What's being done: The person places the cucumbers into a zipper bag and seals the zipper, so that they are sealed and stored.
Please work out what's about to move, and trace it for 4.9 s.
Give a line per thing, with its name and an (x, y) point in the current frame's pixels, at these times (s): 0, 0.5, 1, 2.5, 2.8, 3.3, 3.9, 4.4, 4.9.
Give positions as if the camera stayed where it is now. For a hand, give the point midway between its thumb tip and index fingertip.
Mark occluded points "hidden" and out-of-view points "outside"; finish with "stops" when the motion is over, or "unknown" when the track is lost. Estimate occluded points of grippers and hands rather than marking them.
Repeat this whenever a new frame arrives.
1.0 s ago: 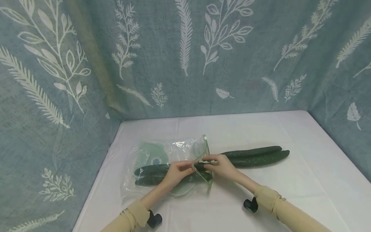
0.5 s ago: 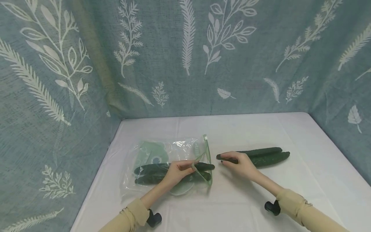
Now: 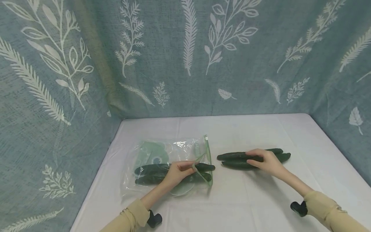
dark green cucumber: (254, 164) (254, 164) (255, 164) (257, 164) (257, 164) (257, 165) (253, 158) (249, 161) (241, 164)
right hand: (238, 156) (254, 157) (263, 158) (266, 163) (267, 163) (268, 163) (264, 159) (259, 160) (252, 162)

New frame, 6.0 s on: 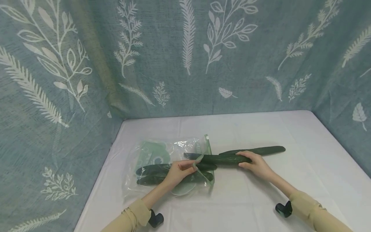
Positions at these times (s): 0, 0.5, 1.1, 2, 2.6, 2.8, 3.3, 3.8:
dark green cucumber: (219, 159) (210, 158) (196, 158) (182, 158) (180, 158) (177, 158) (171, 158) (171, 158)
right hand: (228, 157) (220, 157) (205, 155) (192, 156) (191, 155) (189, 155) (185, 156) (183, 156)

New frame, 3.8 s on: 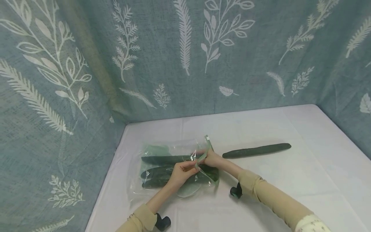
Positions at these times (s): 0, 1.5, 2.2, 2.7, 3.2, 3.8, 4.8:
right hand: (185, 157) (201, 155) (230, 146) (249, 141) (260, 140) (261, 147) (263, 147)

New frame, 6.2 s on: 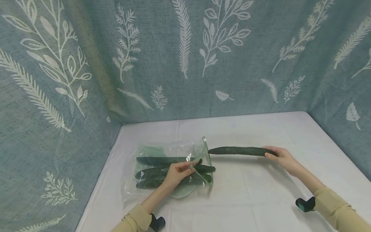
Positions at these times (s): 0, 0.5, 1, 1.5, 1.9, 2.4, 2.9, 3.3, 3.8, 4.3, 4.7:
dark green cucumber: (243, 151) (232, 153) (223, 154) (219, 153) (216, 154) (209, 155) (205, 155) (198, 155) (192, 154) (186, 153) (182, 153)
right hand: (253, 149) (241, 152) (233, 152) (229, 152) (225, 153) (219, 154) (214, 155) (207, 154) (201, 154) (195, 154) (191, 153)

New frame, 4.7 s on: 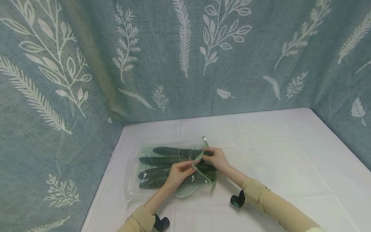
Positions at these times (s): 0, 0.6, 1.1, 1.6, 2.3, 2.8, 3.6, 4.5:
left hand: (190, 163) (190, 164) (190, 163) (190, 163) (190, 163) (191, 162) (205, 179) (208, 191)
right hand: (193, 152) (188, 150) (189, 150) (193, 152) (200, 152) (204, 152) (210, 140) (200, 140)

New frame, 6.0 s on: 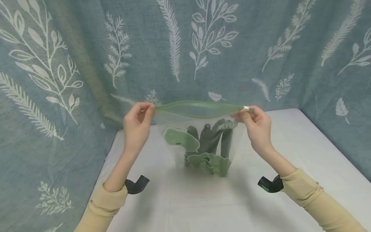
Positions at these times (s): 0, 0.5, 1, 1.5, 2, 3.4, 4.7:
clear zipper bag with green print: (201, 138) (207, 139) (208, 142) (208, 141) (207, 141) (209, 140) (211, 139)
left hand: (148, 108) (166, 104) (234, 110) (229, 109) (221, 107) (161, 108) (176, 139)
right hand: (230, 111) (229, 113) (226, 113) (224, 111) (220, 109) (246, 113) (220, 142)

